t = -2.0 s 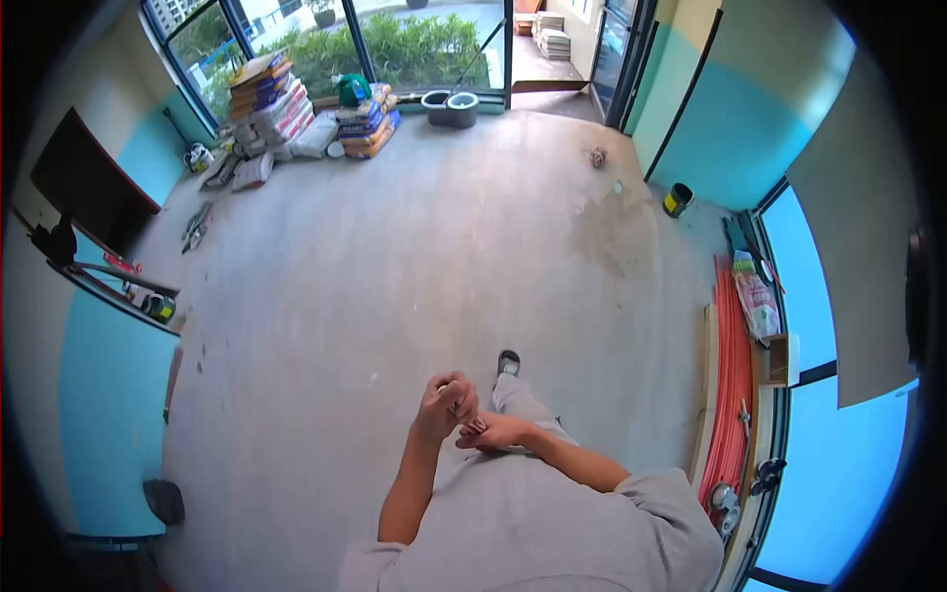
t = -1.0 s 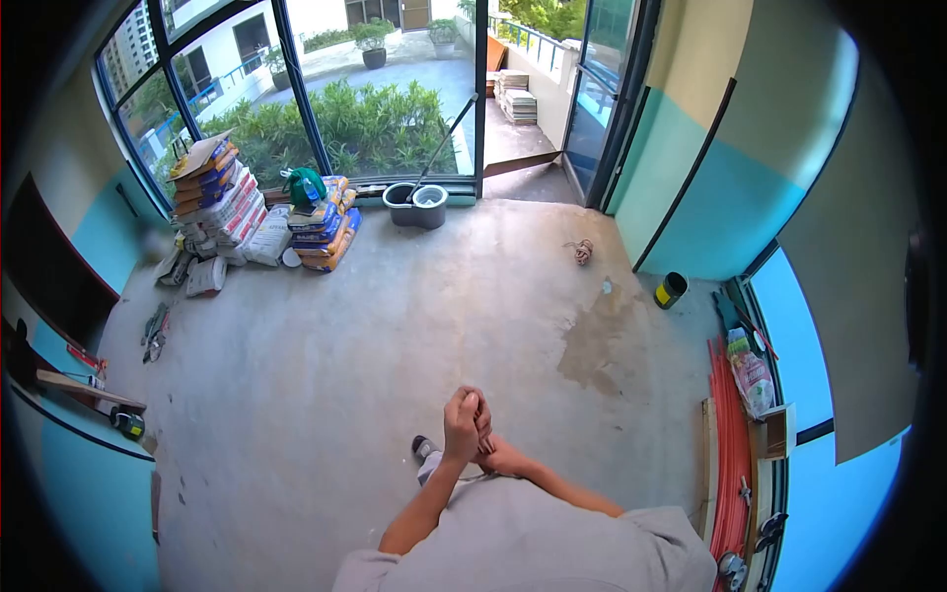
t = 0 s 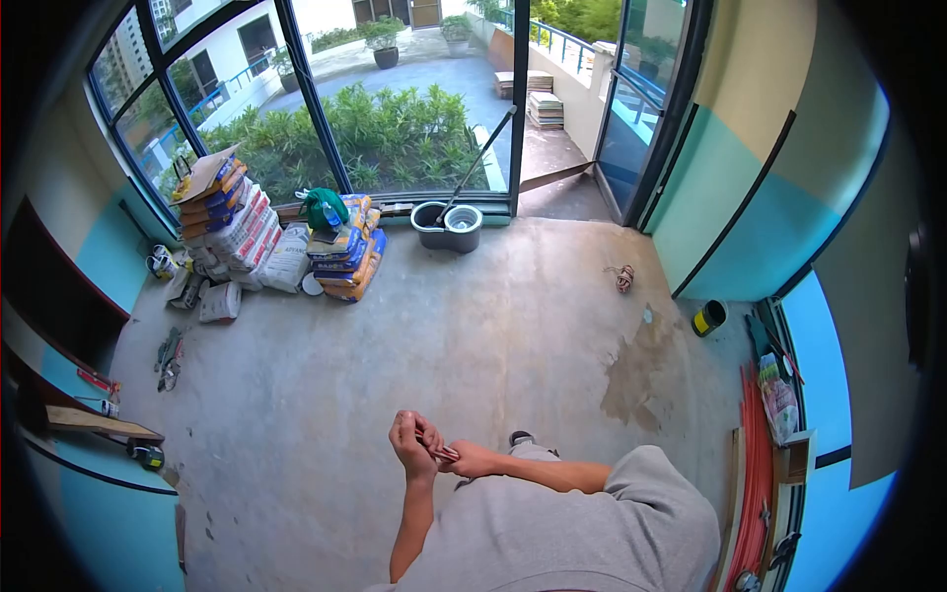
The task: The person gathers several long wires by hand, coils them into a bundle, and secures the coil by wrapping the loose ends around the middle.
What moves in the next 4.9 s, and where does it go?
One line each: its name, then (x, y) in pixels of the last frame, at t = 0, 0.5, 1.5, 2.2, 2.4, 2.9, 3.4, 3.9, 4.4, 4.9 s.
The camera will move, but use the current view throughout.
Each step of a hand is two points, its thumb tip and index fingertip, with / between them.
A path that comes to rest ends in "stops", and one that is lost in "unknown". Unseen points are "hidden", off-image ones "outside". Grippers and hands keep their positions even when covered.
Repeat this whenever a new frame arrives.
bundle of red, white and black wires: (442, 451) (468, 398) (334, 410) (335, 414) (351, 414) (322, 421) (308, 397) (322, 407) (325, 401) (326, 412)
left hand: (407, 412)/(419, 425) (430, 342)/(445, 369) (364, 443)/(353, 439) (358, 438)/(355, 446) (360, 425)/(353, 439) (328, 444)/(309, 437) (293, 424)/(303, 409) (308, 394)/(287, 399) (308, 382)/(304, 387) (305, 389)/(298, 394)
right hand: (439, 468)/(456, 468) (460, 412)/(473, 417) (315, 418)/(325, 427) (363, 417)/(325, 406) (369, 408)/(351, 401) (341, 409)/(333, 394) (323, 402)/(325, 398) (328, 415)/(333, 418) (337, 413)/(330, 411) (347, 426)/(326, 420)

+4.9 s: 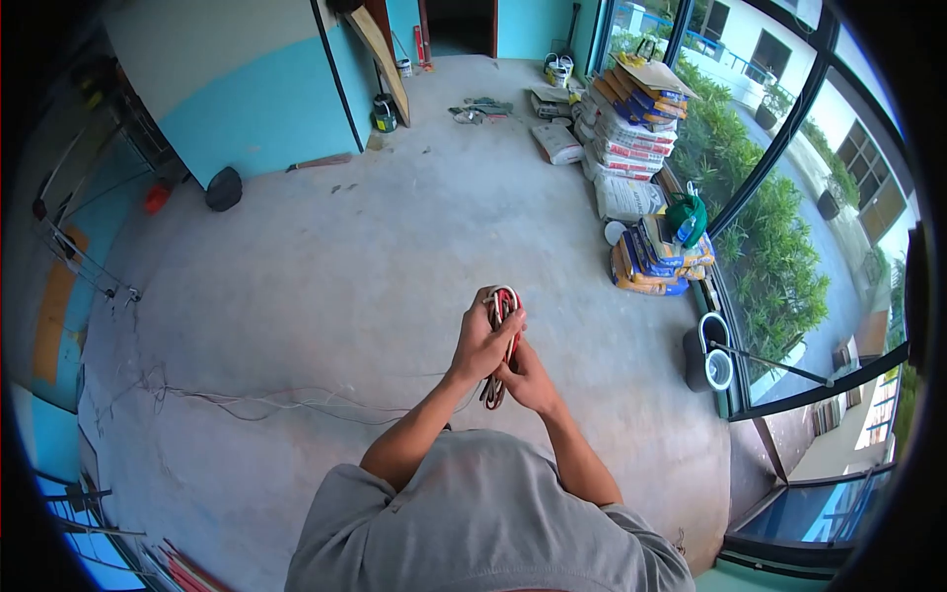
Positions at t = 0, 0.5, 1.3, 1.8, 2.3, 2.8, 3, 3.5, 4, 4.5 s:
bundle of red, white and black wires: (502, 337) (518, 348) (533, 369) (535, 380) (525, 382) (532, 383) (536, 382) (534, 386) (531, 387) (585, 358)
left hand: (521, 311)/(512, 302) (541, 338)/(535, 326) (568, 351)/(560, 350) (528, 305)/(561, 344) (528, 303)/(538, 348) (542, 311)/(544, 351) (542, 310)/(553, 345) (542, 318)/(538, 352) (537, 316)/(539, 353) (553, 318)/(568, 333)
right hand: (492, 362)/(492, 335) (489, 382)/(487, 365) (504, 386)/(509, 373) (504, 399)/(512, 397) (501, 403)/(508, 405) (508, 405)/(512, 406) (512, 404)/(517, 408) (510, 407)/(515, 411) (505, 407)/(508, 409) (560, 362)/(561, 356)

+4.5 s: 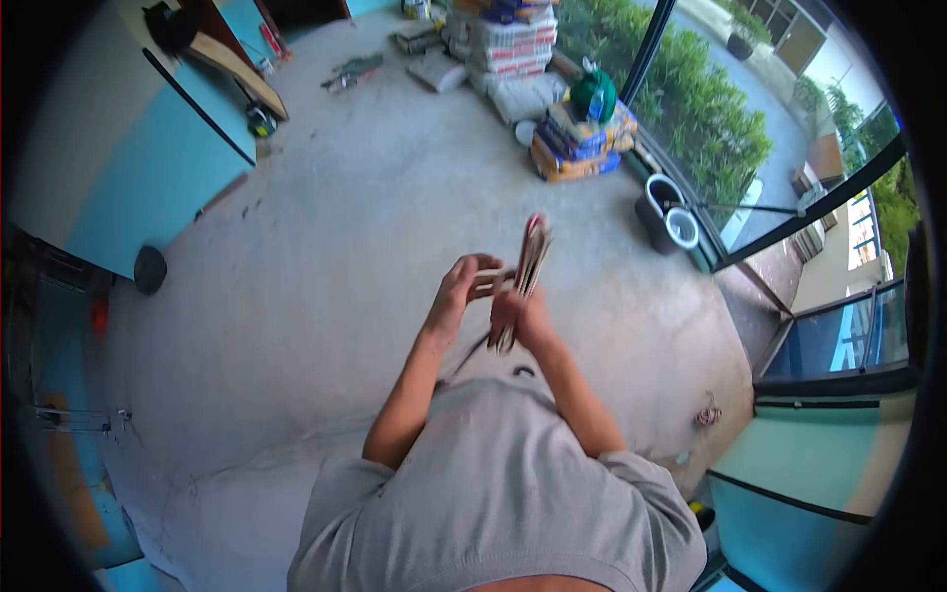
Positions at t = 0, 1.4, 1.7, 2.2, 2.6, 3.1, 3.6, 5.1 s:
bundle of red, white and black wires: (524, 281) (508, 340) (511, 364) (484, 371) (462, 355) (455, 348) (448, 271) (511, 181)
left hand: (467, 257)/(494, 263) (478, 310)/(485, 298) (477, 361)/(483, 328) (429, 321)/(458, 315) (381, 273)/(454, 289) (432, 373)/(488, 333) (447, 225)/(451, 237) (430, 324)/(458, 247)
right hand: (499, 296)/(497, 289) (486, 355)/(505, 354) (495, 375)/(517, 378) (497, 377)/(507, 388) (486, 365)/(486, 377) (486, 344)/(483, 394) (454, 328)/(464, 286) (454, 170)/(474, 191)

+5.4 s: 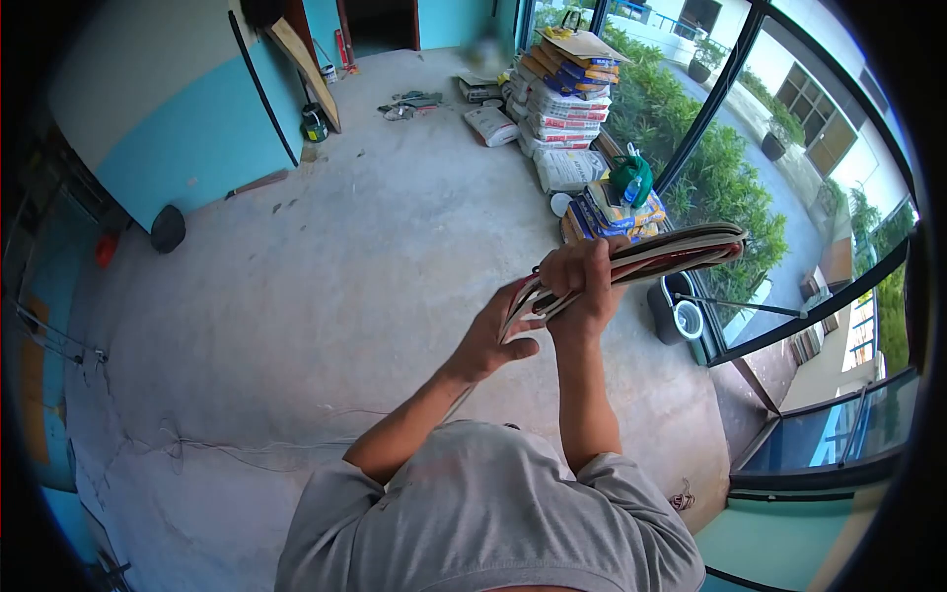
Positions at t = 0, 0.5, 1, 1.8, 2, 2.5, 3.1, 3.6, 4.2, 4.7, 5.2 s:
bundle of red, white and black wires: (629, 263) (598, 283) (608, 278) (570, 272) (554, 278) (536, 345) (540, 344) (526, 332) (539, 295) (524, 304) (526, 322)
left hand: (538, 346)/(535, 275) (555, 327)/(543, 258) (544, 307)/(541, 264) (508, 291)/(504, 265) (499, 293)/(496, 267) (510, 343)/(520, 315) (530, 364)/(527, 312) (535, 360)/(520, 300) (534, 362)/(528, 336) (525, 372)/(514, 367) (512, 376)/(505, 368)
right hand: (597, 243)/(601, 256) (602, 249)/(587, 281) (603, 252)/(594, 275) (648, 270)/(655, 251) (583, 288)/(626, 228) (517, 363)/(515, 351) (527, 355)/(521, 339) (510, 328)/(511, 314) (528, 271)/(534, 282) (523, 301)/(501, 251) (508, 311)/(516, 307)

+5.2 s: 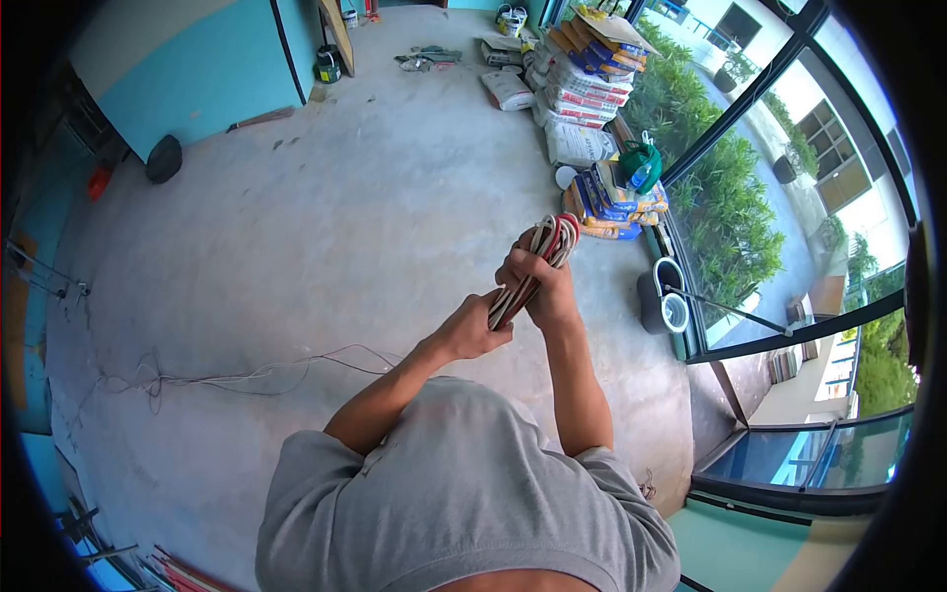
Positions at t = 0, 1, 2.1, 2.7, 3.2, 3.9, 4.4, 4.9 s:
bundle of red, white and black wires: (533, 271) (580, 272) (529, 296) (510, 270) (584, 254) (658, 293) (647, 337) (567, 307)
left hand: (509, 328)/(502, 318) (506, 343)/(537, 277) (533, 172)/(541, 173) (557, 217)/(544, 194) (548, 296)/(555, 211) (542, 325)/(575, 277) (581, 233)/(610, 246) (558, 187)/(596, 202)
right hand: (518, 254)/(526, 253) (666, 232)/(653, 253) (485, 346)/(526, 350) (464, 297)/(473, 256) (542, 238)/(544, 237) (669, 267)/(646, 272) (655, 322)/(631, 295) (538, 295)/(554, 279)

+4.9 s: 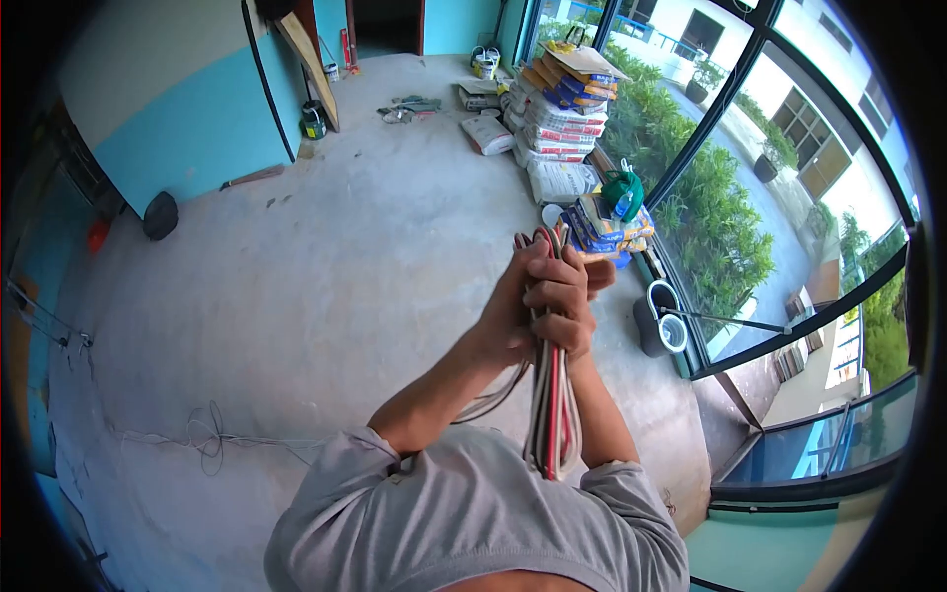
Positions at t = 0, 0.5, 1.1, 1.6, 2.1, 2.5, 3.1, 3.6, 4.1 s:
bundle of red, white and black wires: (552, 348) (527, 303) (534, 318) (598, 303) (608, 301) (587, 303) (543, 287) (526, 299) (524, 321)
left hand: (535, 241)/(569, 251) (523, 251)/(536, 253) (571, 310)/(561, 284) (549, 362)/(547, 300) (556, 337)/(549, 284) (583, 293)/(557, 266) (529, 252)/(514, 237) (550, 274)/(542, 255) (582, 309)/(581, 277)
right hand: (525, 340)/(538, 325) (531, 318)/(534, 313) (506, 346)/(499, 302) (591, 288)/(589, 293) (646, 280)/(625, 291) (625, 292)/(608, 307) (549, 313)/(524, 277) (504, 329)/(511, 274) (507, 322)/(505, 308)

